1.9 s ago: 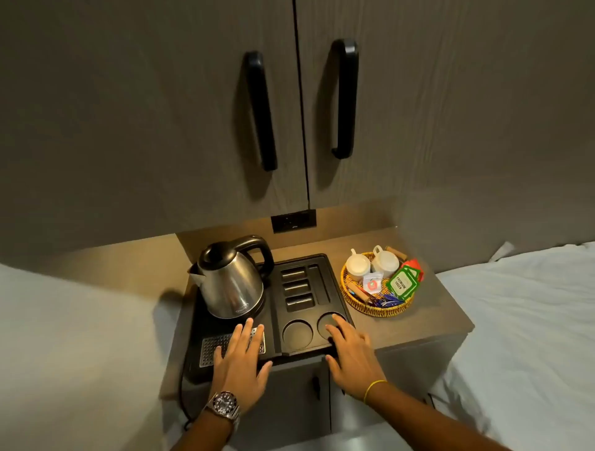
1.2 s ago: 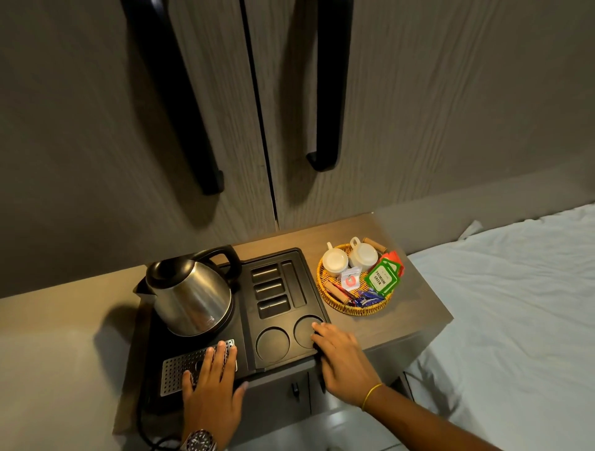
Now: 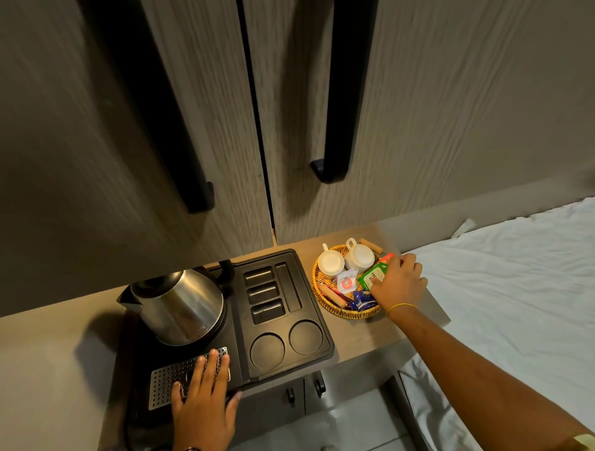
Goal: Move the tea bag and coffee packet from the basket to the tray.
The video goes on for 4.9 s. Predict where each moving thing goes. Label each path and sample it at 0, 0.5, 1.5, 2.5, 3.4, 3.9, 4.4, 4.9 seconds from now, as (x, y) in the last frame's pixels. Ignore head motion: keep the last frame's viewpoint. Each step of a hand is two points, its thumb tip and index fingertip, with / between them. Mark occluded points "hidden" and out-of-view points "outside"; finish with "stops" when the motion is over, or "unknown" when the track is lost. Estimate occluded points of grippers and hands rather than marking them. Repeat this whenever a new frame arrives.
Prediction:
green tea bag packets: (374, 276) (374, 274) (248, 272) (254, 266) stops
red Classic Assam tea packets: (387, 259) (387, 259) (387, 259) (387, 259) (390, 261) (265, 279) (256, 288) (259, 284)
left hand: (240, 386)/(221, 364) (244, 398)/(224, 363) (240, 397)/(225, 354) (242, 404)/(224, 360) (240, 388)/(224, 360) (240, 407)/(224, 364) stops
right hand: (372, 280)/(395, 261) (371, 279)/(380, 266) (256, 274)/(255, 265) (313, 253)/(315, 247) (389, 258)/(393, 265) (275, 275)/(270, 268) (266, 289)/(261, 276) (261, 295)/(261, 269)

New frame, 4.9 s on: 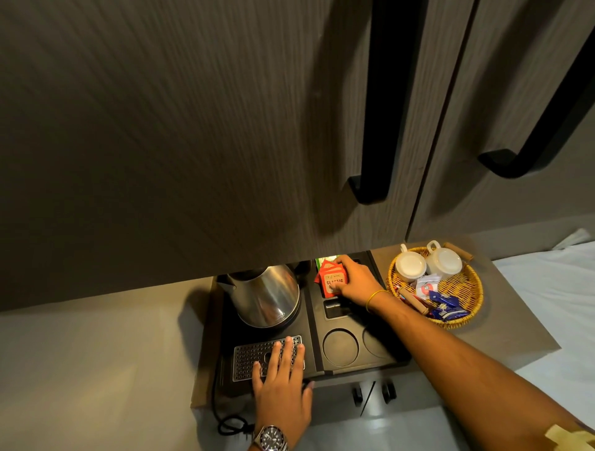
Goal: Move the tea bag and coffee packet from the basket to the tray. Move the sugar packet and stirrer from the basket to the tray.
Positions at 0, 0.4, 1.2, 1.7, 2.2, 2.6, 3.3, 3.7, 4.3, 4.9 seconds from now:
white sachets with red logo: (428, 287) (428, 287) (428, 287) (428, 287) (428, 287) (428, 287) (428, 287) (427, 290) (432, 290) (345, 290)
left hand: (315, 399)/(300, 353) (315, 399)/(301, 352) (316, 399)/(301, 352) (316, 402)/(301, 354) (316, 379)/(301, 352) (315, 388)/(301, 349) (314, 387)/(301, 350) (315, 381)/(300, 350) (313, 381)/(300, 351) (313, 392)/(300, 352)
right hand: (337, 291)/(336, 265) (330, 286)/(322, 263) (325, 295)/(325, 277) (379, 254)/(394, 261) (409, 281)/(397, 257) (416, 287)/(401, 258) (428, 289)/(423, 259) (435, 291)/(430, 278) (438, 279)/(434, 280) (349, 291)/(347, 281)

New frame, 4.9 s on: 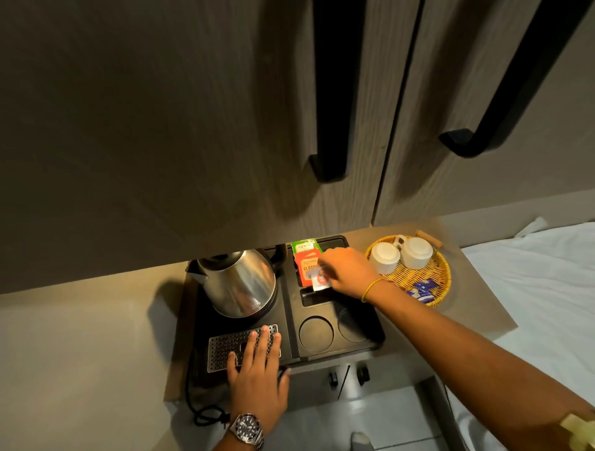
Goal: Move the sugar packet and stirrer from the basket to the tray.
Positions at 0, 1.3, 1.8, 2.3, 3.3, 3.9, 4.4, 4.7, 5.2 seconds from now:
white sachets with red logo: (320, 278) (315, 292) stops
blue sachet: hidden (413, 294) (410, 295) (408, 298) (348, 287) (344, 283) stops
left hand: (288, 378)/(275, 339) (292, 374)/(277, 341) (290, 373)/(275, 339) (287, 368)/(274, 337) (285, 371)/(275, 338) (287, 370)/(275, 339) (288, 369)/(275, 341) (291, 368)/(276, 342) (292, 362)/(275, 342)
right hand: (324, 278)/(321, 268) (416, 300)/(415, 294) (408, 310)/(412, 297) (410, 307)/(410, 296) (349, 277)/(344, 256) (330, 283)/(336, 263) (387, 285)/(385, 280) (389, 290)/(386, 284) (389, 284)/(386, 283)

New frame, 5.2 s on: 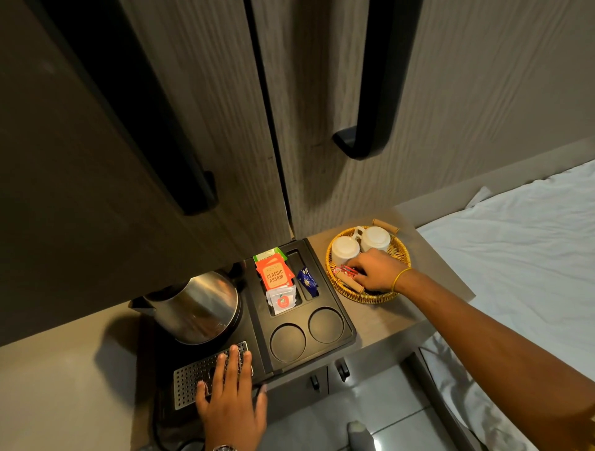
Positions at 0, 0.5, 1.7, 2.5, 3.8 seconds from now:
red stick sachet: (350, 272) (348, 274) (354, 274) (355, 265) (292, 260)
left hand: (265, 380)/(247, 361) (265, 384)/(248, 361) (266, 393)/(249, 359) (264, 386)/(248, 359) (265, 397)/(246, 357)
right hand: (353, 277)/(351, 277) (355, 278)/(353, 279) (360, 282)/(353, 281) (362, 272)/(354, 270) (300, 259)/(305, 263)

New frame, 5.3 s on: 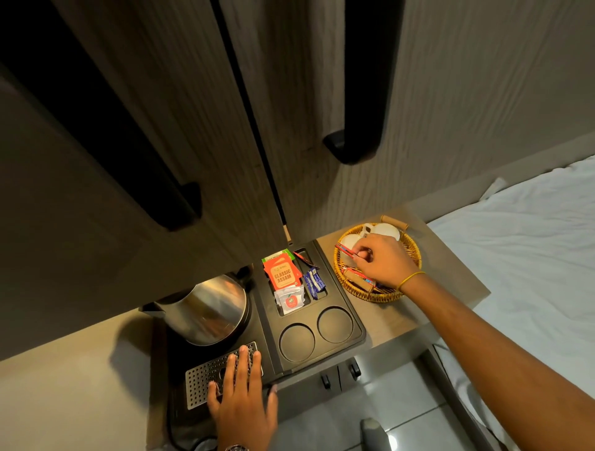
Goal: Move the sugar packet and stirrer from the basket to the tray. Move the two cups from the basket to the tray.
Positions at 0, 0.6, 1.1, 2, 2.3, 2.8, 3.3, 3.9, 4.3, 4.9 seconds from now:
red stick sachet: (348, 251) (303, 256) (308, 257) stops
white cup: (351, 245) (351, 245) (348, 248) (292, 337) (296, 342) (299, 336) stops
white cup: (385, 233) (385, 233) (385, 233) (385, 233) (385, 233) (385, 233) (377, 242) (333, 315) (329, 325) (328, 326)
left hand: (279, 396)/(259, 361) (273, 384)/(256, 356) (273, 385)/(256, 357) (274, 397)/(257, 359) (274, 396)/(256, 358) (274, 390)/(256, 356) (275, 395)/(256, 357) stops
right hand: (355, 259)/(355, 260) (314, 264)/(312, 261) (349, 269)/(339, 246) (307, 345)/(271, 328) (307, 353)/(272, 337) (344, 276)/(314, 245) (382, 257)/(366, 233) (345, 339)/(325, 306) (338, 345)/(318, 311) (325, 349)/(310, 298)

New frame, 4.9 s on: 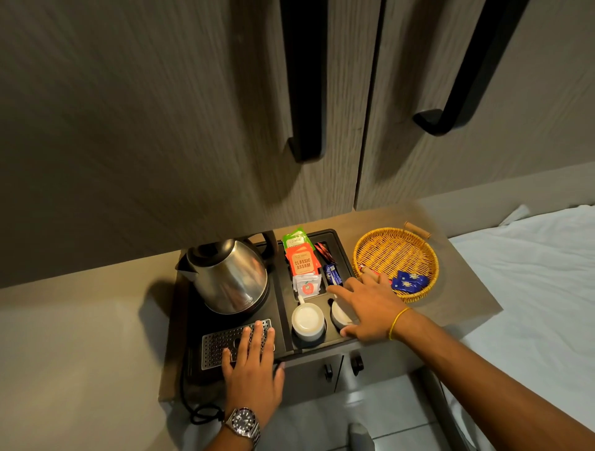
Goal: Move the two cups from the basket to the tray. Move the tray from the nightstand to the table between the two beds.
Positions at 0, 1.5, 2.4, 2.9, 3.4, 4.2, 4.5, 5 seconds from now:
green tea bag packets: (296, 240) (296, 240) (302, 245) (421, 249) outside hidden hidden hidden
red Classic Assam tea packets: (303, 260) (303, 260) (311, 267) (425, 280) outside hidden hidden hidden
white sachets with red logo: (308, 285) (308, 285) (319, 299) (429, 324) outside hidden hidden hidden
blue sachet: (333, 274) (333, 274) (348, 284) (473, 318) outside hidden hidden hidden
red stick sachet: (323, 252) (323, 252) (336, 258) (459, 277) outside hidden hidden hidden
red stick sachet: (325, 250) (325, 250) (339, 254) (463, 276) outside hidden hidden hidden
white cup: (309, 322) (309, 322) (322, 345) (429, 383) outside hidden hidden hidden
white cup: (343, 314) (351, 326) (377, 343) (527, 426) outside hidden hidden hidden
black serving tray: (279, 304) (278, 314) (284, 336) (392, 369) outside hidden hidden hidden
left hand: (281, 370)/(269, 334) (207, 343)/(191, 371) (178, 378)/(187, 422) (250, 369)/(254, 408) outside unknown
right hand: (338, 335)/(328, 286) (357, 303)/(363, 326) (383, 328)/(369, 337) (569, 434)/(517, 423) unknown

